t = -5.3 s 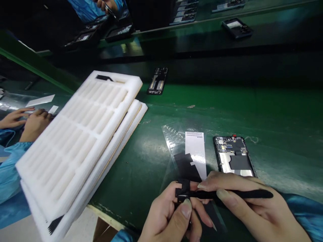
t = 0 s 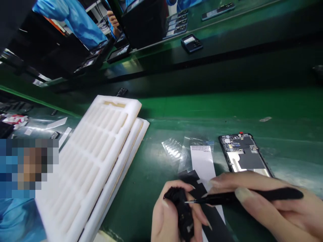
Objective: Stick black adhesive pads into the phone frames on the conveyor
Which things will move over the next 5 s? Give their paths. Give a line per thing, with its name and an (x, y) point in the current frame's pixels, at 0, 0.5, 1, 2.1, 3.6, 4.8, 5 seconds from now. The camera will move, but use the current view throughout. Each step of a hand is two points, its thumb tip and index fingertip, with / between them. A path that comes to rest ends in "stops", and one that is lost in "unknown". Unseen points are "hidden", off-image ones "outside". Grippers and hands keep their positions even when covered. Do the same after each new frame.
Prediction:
black tweezers: (245, 197) (248, 198) (252, 199) (239, 140) (237, 162) (204, 204) (202, 208)
black plastic cover piece: (181, 210) (191, 211) (192, 202) (183, 180) (199, 174) hidden hidden
left hand: (169, 199)/(190, 190) (173, 191)/(199, 197) (196, 199)/(197, 187) (188, 174)/(190, 161) (181, 174)/(200, 153) (164, 224)/(179, 213) (164, 228)/(180, 215)

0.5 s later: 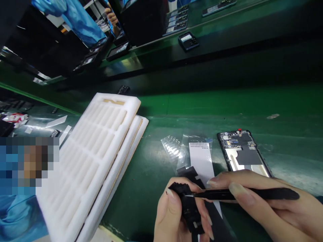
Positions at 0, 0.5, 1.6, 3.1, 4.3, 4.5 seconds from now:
black tweezers: (243, 191) (247, 192) (236, 136) (234, 158) (201, 199) (199, 202)
black plastic cover piece: (188, 205) (189, 196) (181, 175) (198, 170) hidden hidden
left hand: (170, 186)/(196, 191) (193, 194)/(195, 182) (186, 170)/(189, 157) (179, 170)/(198, 150) (162, 218)/(177, 208) (162, 222)/(178, 210)

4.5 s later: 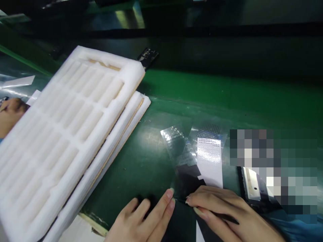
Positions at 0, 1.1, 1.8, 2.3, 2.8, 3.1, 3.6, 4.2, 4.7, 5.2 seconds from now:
black tweezers: (209, 212) outside outside (268, 142) (262, 145) (262, 144) (259, 145) (262, 148) (305, 135) (302, 133)
black plastic cover piece: hidden hidden (201, 228) (202, 178) (204, 166) (204, 166) (203, 165) (204, 163) (190, 155) (197, 153)
right hand: (205, 210)/(187, 205) (273, 236)/(247, 219) outside/(244, 230) (260, 134)/(245, 141) (249, 144)/(236, 143) (250, 143)/(235, 144) (251, 143)/(232, 145) (260, 143)/(237, 129) (300, 130)/(285, 160) (297, 127)/(284, 158)

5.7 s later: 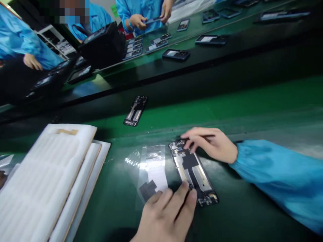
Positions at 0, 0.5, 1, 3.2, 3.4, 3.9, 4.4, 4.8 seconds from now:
black tweezers: (198, 137) (199, 131) (198, 131) (215, 183) (166, 186) (151, 178) (151, 174) (148, 175)
black phone frame: (192, 171) (192, 172) (191, 170) (192, 203) stops
black plastic cover piece: hidden hidden hidden (130, 220) hidden hidden hidden (123, 229)
left hand: (183, 211)/(193, 196) (201, 218)/(210, 199) (189, 213)/(208, 195) (125, 226)/(134, 202) (132, 227)/(143, 194) (130, 225)/(145, 193) (131, 219)/(147, 191) (128, 221)/(130, 203)
right hand: (190, 137)/(182, 139) (191, 126)/(188, 134) (189, 127)/(187, 135) (198, 174)/(197, 183) (155, 150)/(165, 177) (144, 180)/(146, 187) (143, 175)/(148, 187) (140, 175)/(143, 189)

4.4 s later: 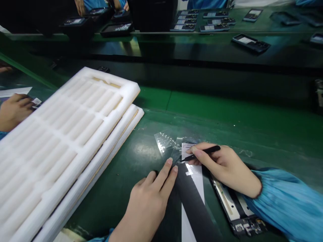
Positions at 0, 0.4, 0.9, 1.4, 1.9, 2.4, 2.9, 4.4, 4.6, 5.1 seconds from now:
black tweezers: (200, 154) (212, 153) (238, 193) (233, 190) (234, 192) (246, 177) (228, 137) (218, 139) (222, 138) (248, 160)
black plastic cover piece: hidden (159, 194) (176, 213) (177, 213) (174, 208) (173, 204) (156, 193) (186, 169) (186, 169) (192, 176)
left hand: (155, 187)/(174, 169) (163, 189)/(169, 173) (162, 193)/(189, 192) (167, 192)/(190, 192) (182, 204)/(191, 192) (178, 194)/(189, 186) (173, 182)/(176, 183) (172, 168)/(188, 152) (175, 166)/(190, 152) (183, 159)/(204, 162)
right hand: (192, 152)/(189, 166) (205, 150)/(194, 165) (221, 181)/(200, 197) (220, 182)/(199, 198) (224, 186)/(202, 195) (244, 158)/(219, 164) (225, 130)/(210, 141) (215, 135)/(199, 139) (219, 133)/(203, 139) (244, 155)/(224, 165)

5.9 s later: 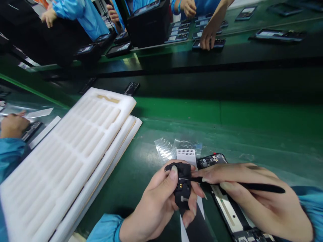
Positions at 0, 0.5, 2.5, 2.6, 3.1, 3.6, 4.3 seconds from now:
black tweezers: (235, 184) (244, 190) hidden (223, 198) (199, 216) (197, 213) outside
black plastic cover piece: (182, 184) (184, 180) (142, 224) (149, 240) hidden hidden outside
left hand: (177, 171)/(194, 172) (185, 184)/(197, 173) (152, 215)/(158, 202) (142, 238)/(159, 216) outside/(171, 215) outside/(171, 217) outside
right hand: (219, 183)/(205, 177) (226, 187)/(212, 186) unknown

